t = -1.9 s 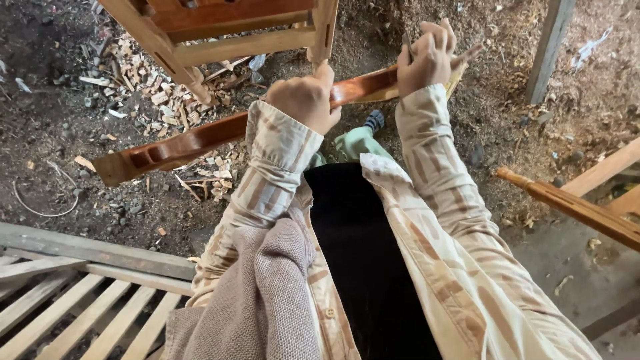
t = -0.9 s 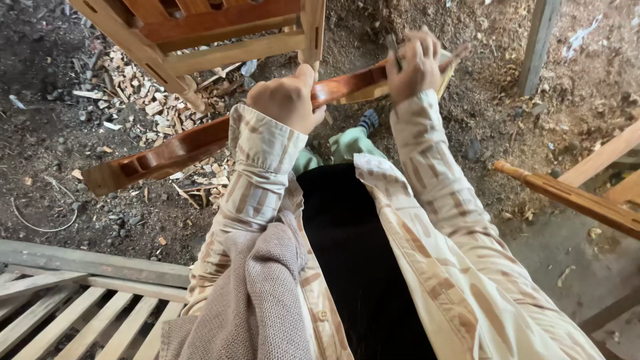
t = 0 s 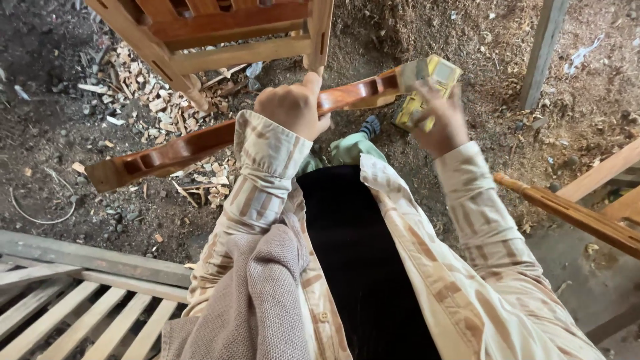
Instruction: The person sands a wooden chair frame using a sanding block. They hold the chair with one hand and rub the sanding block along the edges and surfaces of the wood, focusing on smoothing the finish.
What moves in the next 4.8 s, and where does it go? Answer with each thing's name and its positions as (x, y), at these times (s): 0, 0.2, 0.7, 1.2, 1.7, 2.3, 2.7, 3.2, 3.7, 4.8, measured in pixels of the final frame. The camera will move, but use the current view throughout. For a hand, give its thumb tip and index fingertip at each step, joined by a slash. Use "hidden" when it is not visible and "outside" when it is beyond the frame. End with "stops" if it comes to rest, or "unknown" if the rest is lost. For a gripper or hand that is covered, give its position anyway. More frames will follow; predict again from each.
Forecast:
wooden chair frame with reddish top rail: (258, 120) (261, 121) (267, 118) (267, 118) (267, 115) (267, 116) (268, 106) (268, 102) (266, 100) (265, 94)
small dark sanding block: (399, 115) (399, 126) (418, 115) (438, 49) (428, 76) (422, 59) (424, 37) (431, 14) hidden (428, 69)
left hand: (332, 108)/(312, 84) (331, 107)/(311, 89) (329, 107)/(306, 91) (330, 107)/(305, 94) (327, 110)/(306, 94) (332, 105)/(306, 92) (342, 86)/(303, 82) (337, 90)/(299, 75) (333, 87)/(296, 71) (331, 79)/(292, 64)
right hand: (420, 114)/(423, 123) (400, 123)/(401, 123) (414, 116)/(413, 110) (431, 49)/(444, 52) (426, 67)/(436, 72) (420, 60)/(423, 53) (427, 41)/(425, 38) (430, 11)/(431, 13) (414, 98)/(418, 48) (427, 71)/(437, 51)

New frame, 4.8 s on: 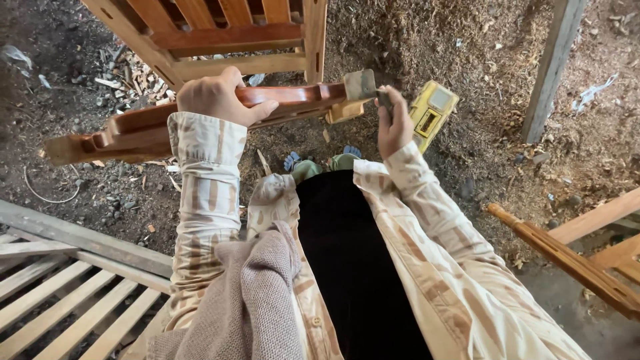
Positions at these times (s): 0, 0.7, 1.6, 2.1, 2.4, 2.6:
wooden chair frame with reddish top rail: (208, 117) (209, 118) (207, 133) (208, 130) stops
small dark sanding block: (384, 103) (368, 89) (359, 102) (388, 81) (380, 99) (371, 99)
left hand: (275, 108)/(238, 92) (275, 109)/(237, 99) (281, 124)/(242, 118) (281, 117)/(242, 110) (280, 111)/(240, 101) (280, 110)/(241, 100)
right hand: (384, 105)/(391, 88) (367, 92)/(373, 73) (358, 103)/(345, 93) (385, 87)/(384, 80) (370, 105)/(379, 99) (356, 102)/(367, 95)

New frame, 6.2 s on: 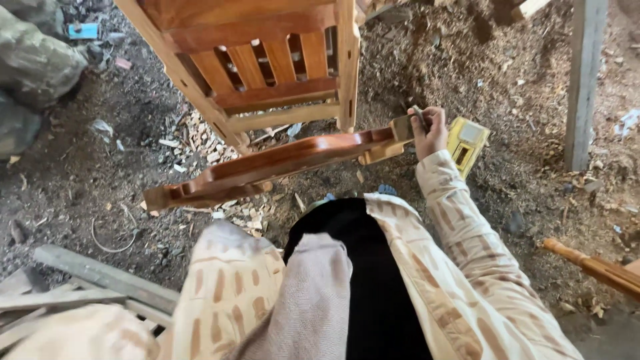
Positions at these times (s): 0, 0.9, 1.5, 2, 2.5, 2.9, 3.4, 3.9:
wooden chair frame with reddish top rail: (278, 165) (290, 160) (293, 157) (290, 160) (303, 160) (319, 160) (329, 164) (322, 166)
small dark sanding block: (419, 118) hidden hidden hidden hidden hidden (405, 138) (409, 139)
left hand: outside (333, 166)/(319, 146) (334, 158)/(320, 140) (336, 158)/(321, 140) (345, 153)/(327, 141) (350, 158)/(339, 144) (353, 161)/(340, 154) (350, 166)/(337, 155)
right hand: (416, 114)/(425, 112) (430, 139)/(413, 118) (408, 144)/(405, 120) (393, 161)/(412, 122) (398, 171)/(415, 126) (402, 173)/(411, 130) (417, 134)/(395, 132) (418, 165)/(408, 128)

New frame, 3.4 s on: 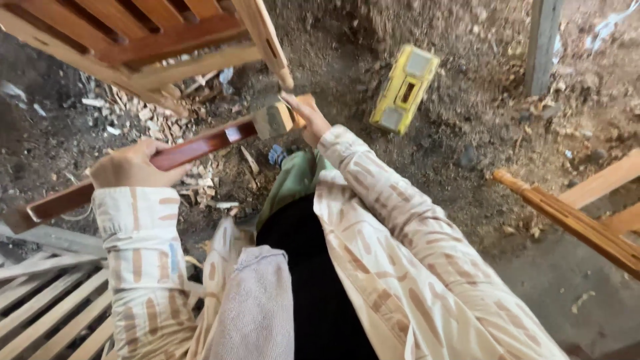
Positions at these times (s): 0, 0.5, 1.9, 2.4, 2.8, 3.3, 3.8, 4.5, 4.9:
wooden chair frame with reddish top rail: (152, 166) (150, 167) (153, 157) (149, 154) (151, 157) (148, 159) (152, 155) (158, 152) (159, 149)
small dark sanding block: (289, 103) (283, 108) hidden hidden (285, 111) (302, 107) (312, 112) (290, 130) (287, 121)
left hand: (188, 155)/(170, 150) (193, 159)/(169, 149) (184, 149)/(166, 142) (190, 151)/(171, 139) (200, 157)/(174, 147) (194, 155)/(169, 145) (191, 160)/(166, 146) (189, 162)/(165, 146) (183, 151)/(162, 140)
right hand: (297, 99)/(280, 94) (301, 135)/(275, 97) (282, 154)/(297, 109) (281, 153)/(285, 106) (287, 120)/(281, 104) (304, 109)/(304, 95) (314, 101)/(318, 100) (285, 136)/(285, 121) (288, 128)/(280, 107)

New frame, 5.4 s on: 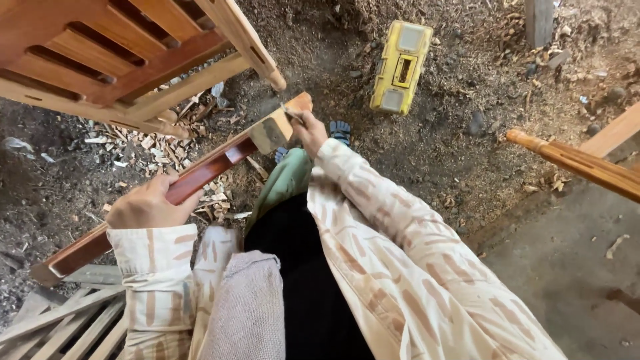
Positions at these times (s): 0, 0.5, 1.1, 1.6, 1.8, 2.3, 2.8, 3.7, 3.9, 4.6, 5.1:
wooden chair frame with reddish top rail: (170, 190) (170, 192) (169, 186) (167, 192) (170, 191) (175, 202) (180, 211) (170, 214) (172, 217) (171, 224) (168, 228)
small dark sanding block: (295, 117) (290, 132) (299, 117) (304, 121) (306, 129) (309, 133) (310, 134) (310, 139) (315, 143) (321, 139) (307, 130)
left hand: (201, 192)/(175, 182) (202, 190)/(175, 182) (199, 191)/(172, 184) (210, 195)/(186, 189) (221, 199)/(192, 194) (234, 210)/(208, 216) (245, 225)/(224, 222) (236, 218)/(222, 220) (236, 219)/(223, 223) (233, 216)/(225, 228) (223, 219)/(227, 231)
right hand: (293, 122)/(290, 115) (290, 133)/(279, 118) (281, 116)/(276, 112) (297, 120)/(291, 120) (301, 132)/(293, 132) (306, 139)/(298, 139) (303, 151)/(301, 151) (305, 152)/(302, 153) (309, 157)/(305, 156) (318, 154)/(312, 155) (302, 141)/(297, 141)

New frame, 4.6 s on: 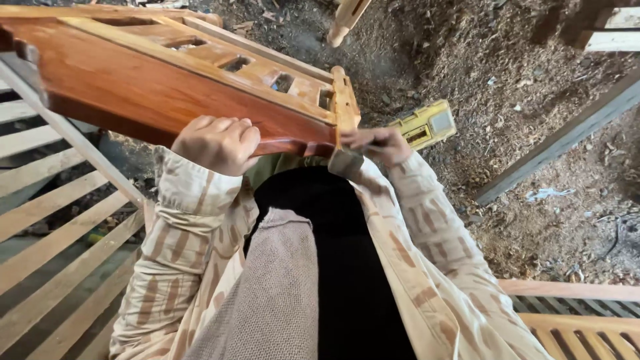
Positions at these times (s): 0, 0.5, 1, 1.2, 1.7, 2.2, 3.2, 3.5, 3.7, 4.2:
wooden chair frame with reddish top rail: (200, 85) (195, 87) (192, 90) (189, 89) (190, 88) (188, 87) (184, 90) (188, 89) (185, 83) (183, 91)
small dark sanding block: (368, 147) (362, 126) (361, 131) (353, 122) (351, 120) (356, 118) (360, 108) (373, 140) (356, 122) (352, 125)
left hand: (263, 139)/(245, 142) (255, 135)/(246, 147) (251, 139)/(247, 148) (250, 140)/(248, 147) (248, 138)/(247, 147) (249, 139)/(245, 148) (244, 137)/(248, 147) (246, 136)/(247, 146) (240, 135)/(244, 148) (242, 131)/(245, 148)
right hand: (355, 153)/(348, 149) (350, 130)/(344, 124) (345, 143)/(344, 149) (339, 130)/(336, 135) (339, 126)/(337, 134) (346, 128)/(340, 133) (359, 97)/(351, 103) (355, 148)/(350, 144) (336, 130)/(334, 126) (337, 134)/(338, 133)

